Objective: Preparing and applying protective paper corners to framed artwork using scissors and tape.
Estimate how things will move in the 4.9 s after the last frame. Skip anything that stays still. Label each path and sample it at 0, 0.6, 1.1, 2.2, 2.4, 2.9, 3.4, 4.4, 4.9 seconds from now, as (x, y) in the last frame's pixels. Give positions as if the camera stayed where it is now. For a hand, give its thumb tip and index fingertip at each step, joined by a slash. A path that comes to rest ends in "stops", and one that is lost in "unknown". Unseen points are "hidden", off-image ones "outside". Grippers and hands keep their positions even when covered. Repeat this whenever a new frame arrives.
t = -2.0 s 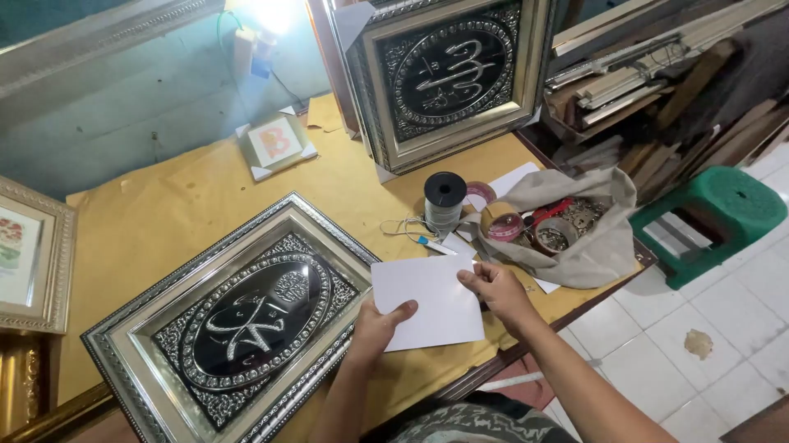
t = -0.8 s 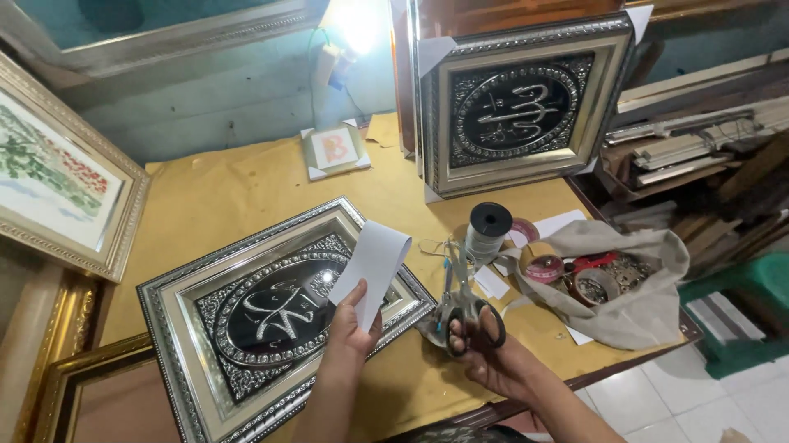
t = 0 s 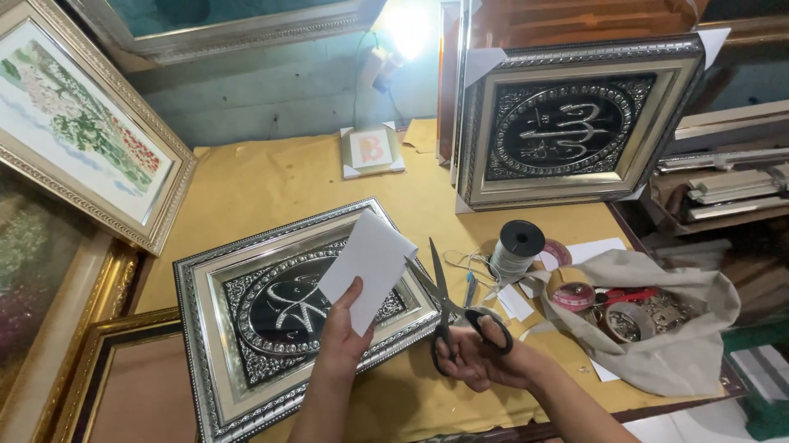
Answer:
white paper sheet: (367, 267) (384, 264) (375, 265) (403, 276) (403, 278) (390, 274) (392, 274) (442, 284) (394, 251)
black-handled scissors: (449, 310) (457, 286) (448, 298) (463, 289) (463, 289) (463, 284) (482, 269) (497, 253) (471, 287)
left hand: (360, 278)/(360, 278) (375, 275)/(368, 265) (363, 274)/(345, 285) (393, 284)/(388, 276) (394, 287)/(392, 278) (379, 281)/(363, 279) (381, 278)/(343, 286) (436, 299)/(427, 272) (390, 271)/(375, 254)
right hand: (487, 317)/(448, 357) (493, 291)/(451, 328) (461, 304)/(458, 329) (471, 285)/(462, 310) (469, 284)/(463, 312) (494, 287)/(463, 325) (486, 270)/(469, 290) (464, 282)/(469, 277) (439, 310)/(446, 301)

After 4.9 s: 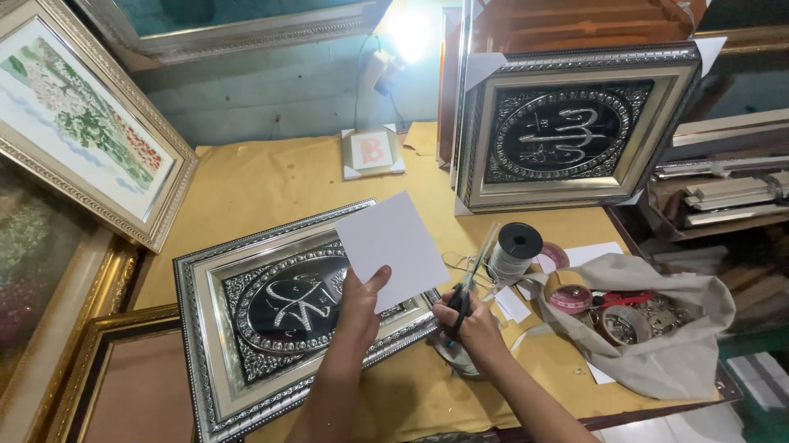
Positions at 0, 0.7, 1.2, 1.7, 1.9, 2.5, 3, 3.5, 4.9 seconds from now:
black-handled scissors: (467, 285) (461, 292) (435, 311) stops
right hand: (436, 308)/(443, 300) (430, 307)/(437, 309) (426, 338)/(433, 348) stops

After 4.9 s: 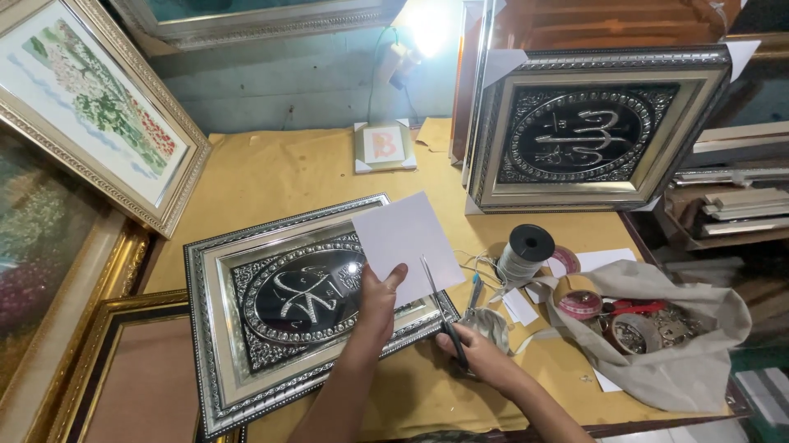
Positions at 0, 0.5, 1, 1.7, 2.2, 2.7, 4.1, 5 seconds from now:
white paper sheet: (408, 249) (410, 248) (408, 248) (426, 251) (442, 261) (432, 266) (538, 323) (488, 318)
black-handled scissors: (443, 314) (440, 317) (440, 317) (448, 309) (457, 302) (447, 306) (554, 339) (553, 349)
left hand: (404, 266)/(386, 253) (406, 265)/(387, 251) (405, 265)/(382, 253) (422, 267)/(397, 260) (438, 280)/(424, 264) (418, 252)/(411, 248) (531, 307)/(527, 305) (508, 312)/(500, 306)
right hand: (436, 335)/(442, 349) (434, 337)/(442, 353) (430, 342)/(446, 358) (440, 325)/(458, 352) (446, 315)/(465, 335) (439, 323)/(453, 349) (545, 337)/(541, 368) (548, 371)/(567, 379)

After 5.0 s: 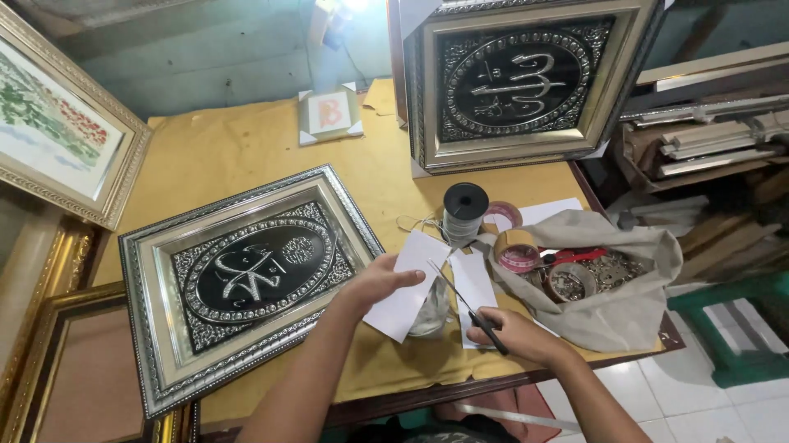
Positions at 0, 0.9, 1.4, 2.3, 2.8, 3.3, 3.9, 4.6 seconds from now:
white paper sheet: (408, 284) (424, 290) (447, 300) (440, 271) (429, 259) (444, 266) (440, 263) (439, 271)
black-handled scissors: (470, 309) (476, 324) (487, 320) (491, 292) (472, 325) (468, 312) stops
left hand: (424, 277)/(424, 271) (445, 290)/(436, 272) (474, 313)/(460, 289) (438, 276)/(428, 265) (420, 262)/(411, 253) (435, 267)/(426, 258) (433, 265)/(424, 257) (432, 273)/(422, 265)
right hand: (464, 331)/(484, 336) (462, 344)/(487, 359) (475, 339)/(495, 356) (467, 297)/(471, 314) (458, 337)/(467, 351) (447, 320)/(464, 341) (445, 324)/(464, 345) (447, 331)/(467, 352)

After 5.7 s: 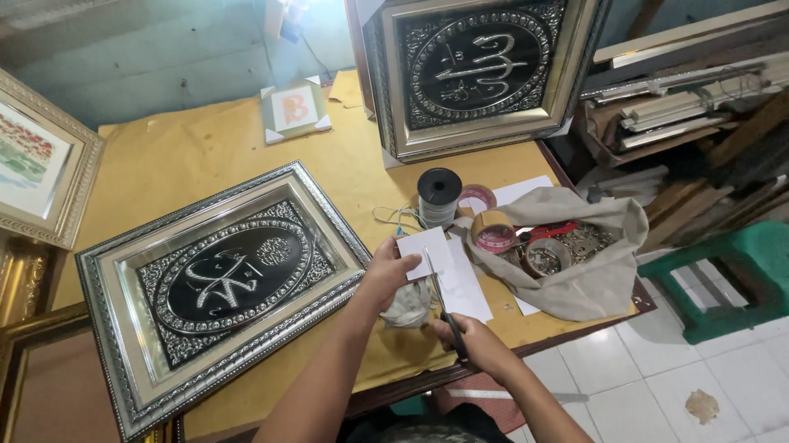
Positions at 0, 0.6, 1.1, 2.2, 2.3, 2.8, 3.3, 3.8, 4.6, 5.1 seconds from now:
white paper sheet: (424, 252) (428, 255) (427, 265) (432, 267) (432, 267) hidden hidden hidden hidden hidden
black-handled scissors: (443, 308) (443, 303) (443, 303) (495, 288) (490, 284) (511, 277) (542, 298) (508, 258) (493, 257) (505, 257)
white paper strip: (466, 290) (466, 290) (466, 290) (461, 316) (462, 316) (462, 301) (451, 272) (429, 274) (425, 265) (425, 268)
left hand: (420, 256)/(416, 244) (426, 259)/(422, 248) (430, 271)/(426, 256) (446, 309)/(431, 291) (448, 310)/(433, 292) (455, 275)/(448, 289) (450, 256)/(443, 240) (437, 266)/(414, 233) (414, 261)/(394, 258) (418, 264)/(393, 248)
right hand: (431, 321)/(437, 336) (434, 312)/(436, 331) (427, 314)/(445, 339) (469, 305)/(485, 303) (464, 306)/(481, 303) (487, 301)/(502, 297) (510, 274)/(496, 281) (463, 265)/(465, 259) (455, 258)/(466, 269) (467, 260)/(476, 272)

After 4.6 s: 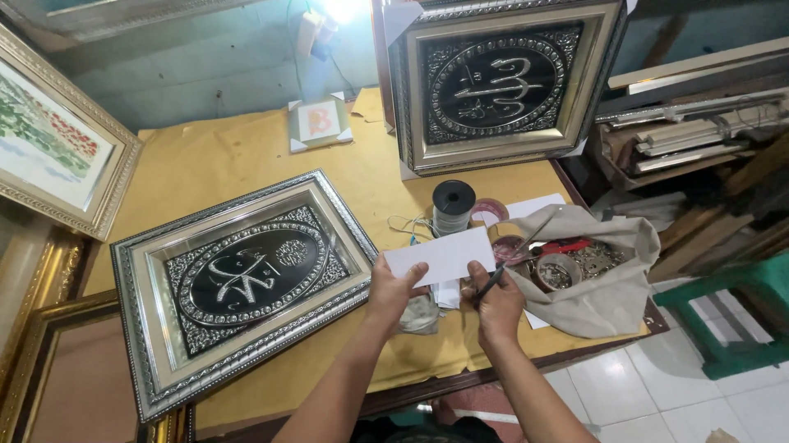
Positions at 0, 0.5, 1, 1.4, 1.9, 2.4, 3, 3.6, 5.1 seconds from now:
black-handled scissors: (505, 263) (517, 264) (465, 302) (462, 292) (461, 293) (464, 294) (469, 300) (454, 309) (464, 301)
white paper strip: (440, 257) (441, 263) (413, 238) (431, 248) (432, 248) (432, 249) (438, 266) (425, 247) (438, 272)
left hand: (428, 262)/(409, 259) (432, 265)/(409, 250) (401, 242)/(383, 232) (418, 251)/(402, 243) (419, 250)/(403, 238) (419, 252)/(403, 243) (429, 267)/(416, 258) (424, 250)/(408, 243) (443, 273)/(431, 254)
right hand: (468, 262)/(478, 274) (479, 265)/(487, 278) (449, 307)/(448, 330) (449, 301)/(451, 325) (450, 302)/(449, 325) (452, 301)/(464, 329) (455, 300)/(462, 333) (444, 319)/(454, 338) (451, 306)/(461, 343)

